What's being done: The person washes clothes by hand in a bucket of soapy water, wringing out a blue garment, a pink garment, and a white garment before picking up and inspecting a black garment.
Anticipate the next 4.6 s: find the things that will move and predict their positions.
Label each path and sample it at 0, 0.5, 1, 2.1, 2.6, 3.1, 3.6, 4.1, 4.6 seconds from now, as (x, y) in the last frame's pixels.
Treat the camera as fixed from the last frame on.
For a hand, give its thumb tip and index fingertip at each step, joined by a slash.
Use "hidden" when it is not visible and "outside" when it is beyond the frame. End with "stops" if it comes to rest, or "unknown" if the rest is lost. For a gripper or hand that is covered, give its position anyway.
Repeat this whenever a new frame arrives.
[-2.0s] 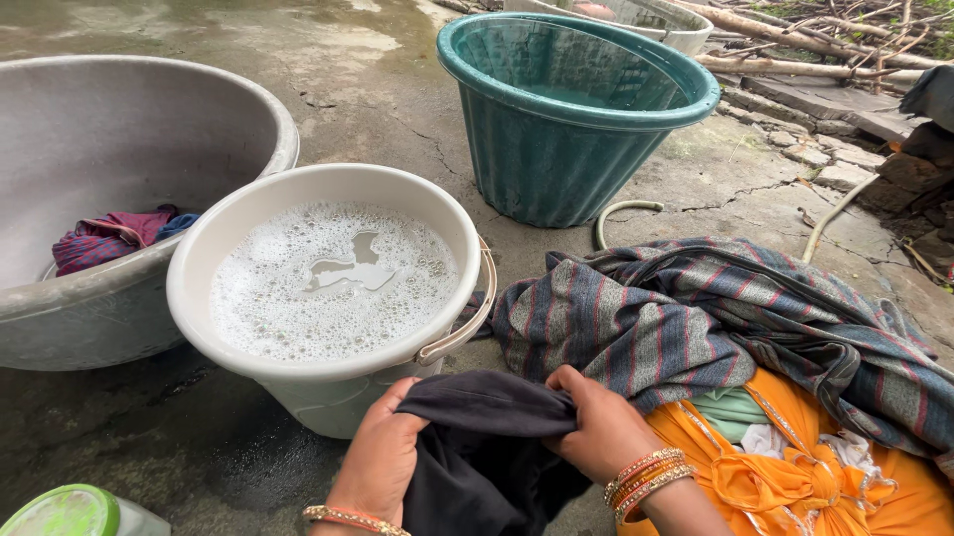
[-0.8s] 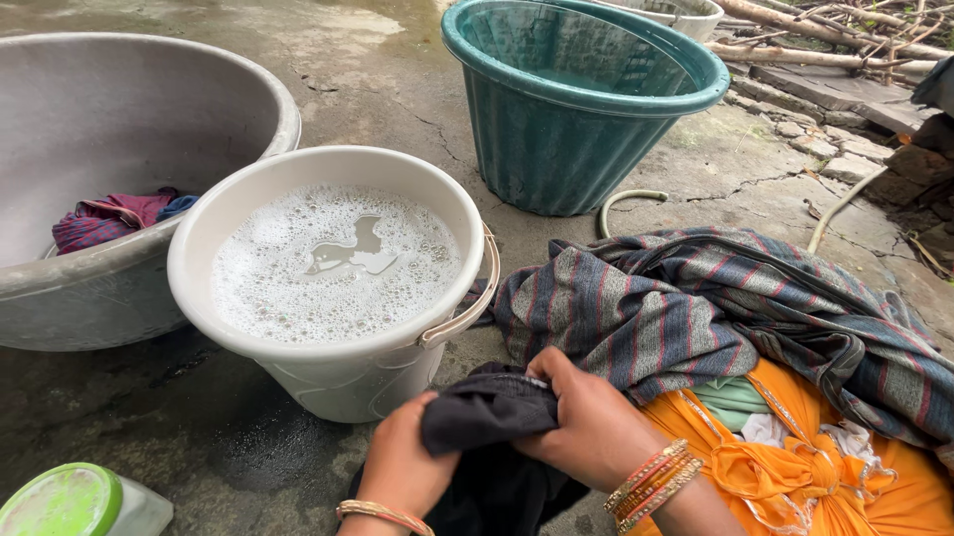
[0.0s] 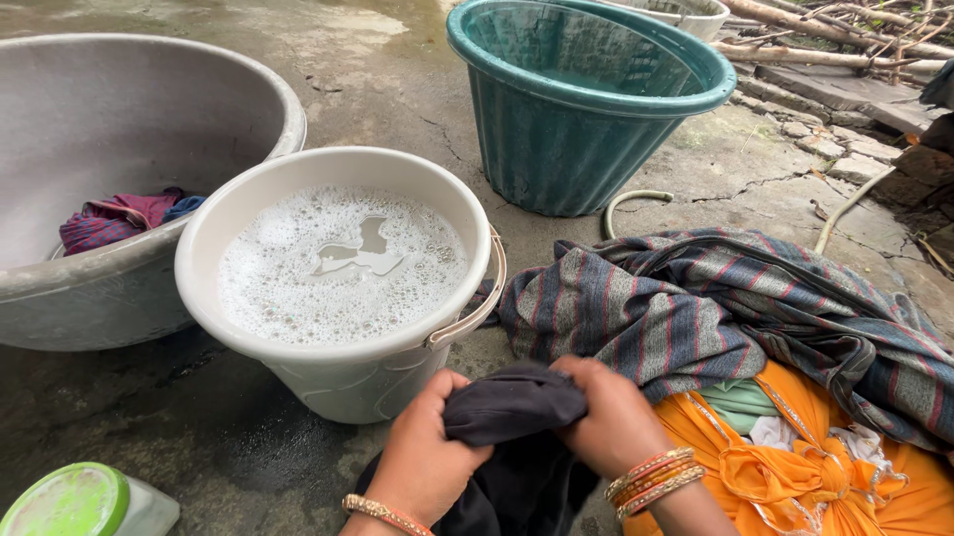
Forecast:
black garment: (510, 444) (498, 443) (515, 432) (491, 441) (480, 443) (487, 438) (496, 443) (498, 449) (479, 441)
left hand: (496, 431)/(472, 399) (469, 405)/(466, 381) (473, 430)/(470, 388) (467, 413)/(437, 374) (453, 404)/(456, 383) (453, 422)/(442, 395) (470, 450)/(452, 403) (481, 435)/(485, 401) (459, 416)/(464, 401)
right hand: (543, 416)/(546, 391) (523, 446)/(522, 416) (533, 412)/(536, 382) (518, 446)/(514, 394) (508, 442)/(513, 393) (498, 433)/(504, 392) (512, 419)/(519, 392) (520, 434)/(524, 410) (504, 450)/(505, 399)

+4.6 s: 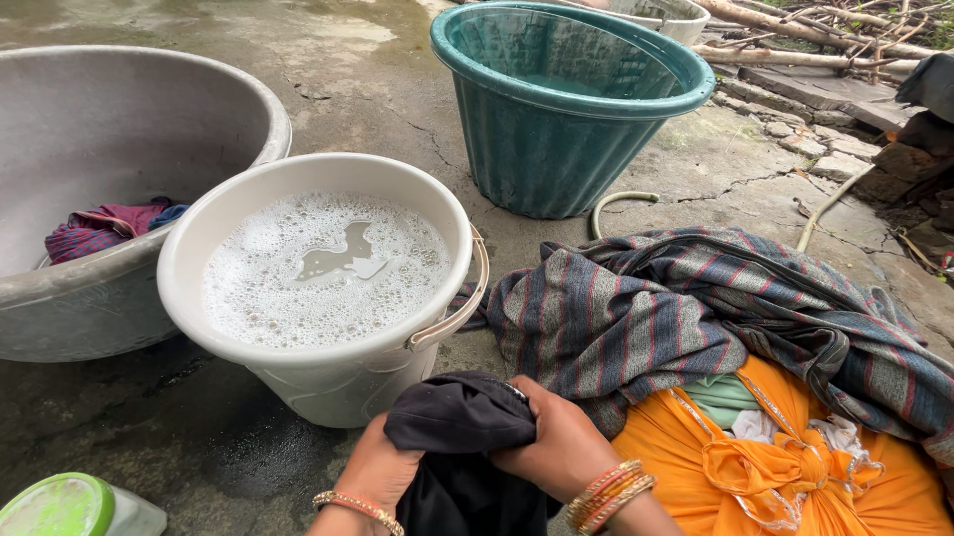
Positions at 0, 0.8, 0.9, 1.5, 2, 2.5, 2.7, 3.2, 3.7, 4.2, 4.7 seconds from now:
black garment: (465, 447) (476, 446) (478, 446) (489, 456) (464, 458) (460, 447) (464, 446) (476, 458) (467, 459) stops
left hand: (445, 423)/(450, 408) (454, 425)/(451, 394) (449, 433)/(438, 395) (465, 454)/(471, 417) (445, 434)/(432, 408) (397, 426)/(398, 438) (414, 448)/(365, 437) (442, 395)/(433, 392) (415, 388)/(433, 384) (422, 387)/(441, 381) (428, 401)/(438, 408)
right hand: (489, 454)/(489, 403) (489, 448)/(487, 405) (492, 443)/(489, 404) (513, 433)/(501, 387) (513, 405)/(521, 394) (549, 378)/(547, 379) (562, 364)/(551, 361) (529, 380)/(524, 373) (512, 386)/(511, 372) (480, 428)/(498, 391) (531, 383)/(531, 381)

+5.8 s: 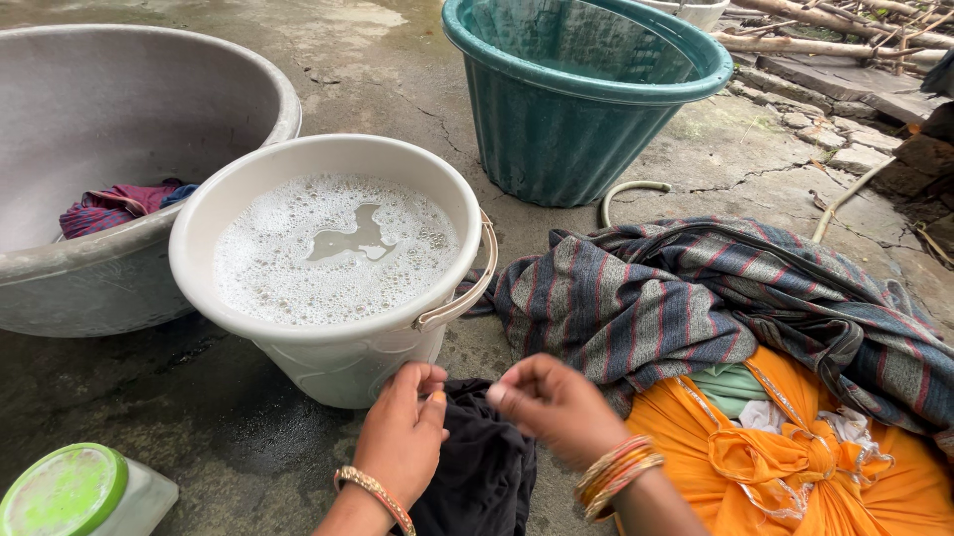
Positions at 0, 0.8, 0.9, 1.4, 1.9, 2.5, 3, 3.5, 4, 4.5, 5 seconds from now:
black garment: (480, 462) (483, 458) (483, 457) (479, 450) (479, 446) (482, 434) (471, 434) (466, 456) (454, 455) (447, 456) (446, 465)
left hand: (439, 394)/(434, 374) (469, 403)/(471, 415) (457, 392)/(464, 410) (448, 383)/(452, 401) (444, 375)/(453, 387) (450, 405)/(445, 389) (400, 400)/(395, 385) (405, 429)/(373, 375) (456, 510)/(416, 414) (397, 457)/(380, 441) (422, 398)/(433, 403)
right hand: (503, 393)/(508, 390) (520, 366)/(509, 396) (522, 358)/(515, 394) (520, 376)/(516, 366) (512, 365)/(526, 353) (525, 360)/(538, 355) (592, 323)/(628, 306) (537, 400)/(544, 386) (512, 427)/(528, 417) (494, 418)/(506, 389) (465, 408)/(463, 407)

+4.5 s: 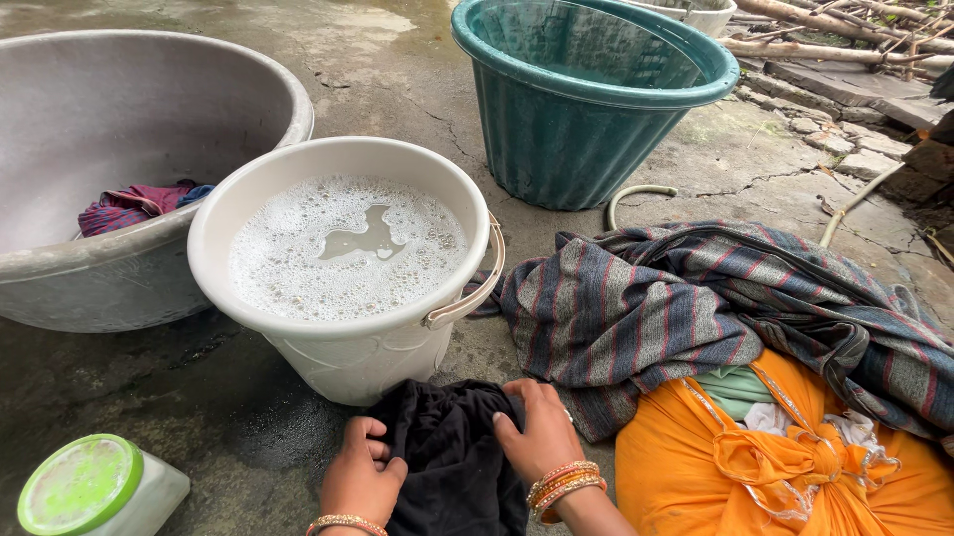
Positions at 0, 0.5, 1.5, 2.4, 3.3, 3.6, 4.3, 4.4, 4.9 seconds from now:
black garment: (453, 454) (452, 462) (481, 454) (456, 469) (453, 445) (485, 401) (455, 389) (466, 386) (482, 426)
left hand: (404, 455)/(387, 438) (429, 395)/(440, 400) (477, 440)/(455, 401) (441, 420)/(431, 404) (489, 482)/(452, 412) (432, 442)/(425, 394) (525, 436)/(487, 378) (517, 425)/(490, 381) (471, 380)/(447, 363)
right hand: (500, 416)/(511, 389) (471, 406)/(470, 405) (514, 384)/(521, 374) (467, 433)/(474, 405) (519, 419)/(525, 418) (618, 304)/(610, 300) (579, 302)/(561, 286) (572, 303)/(548, 286) (527, 359)/(545, 331)

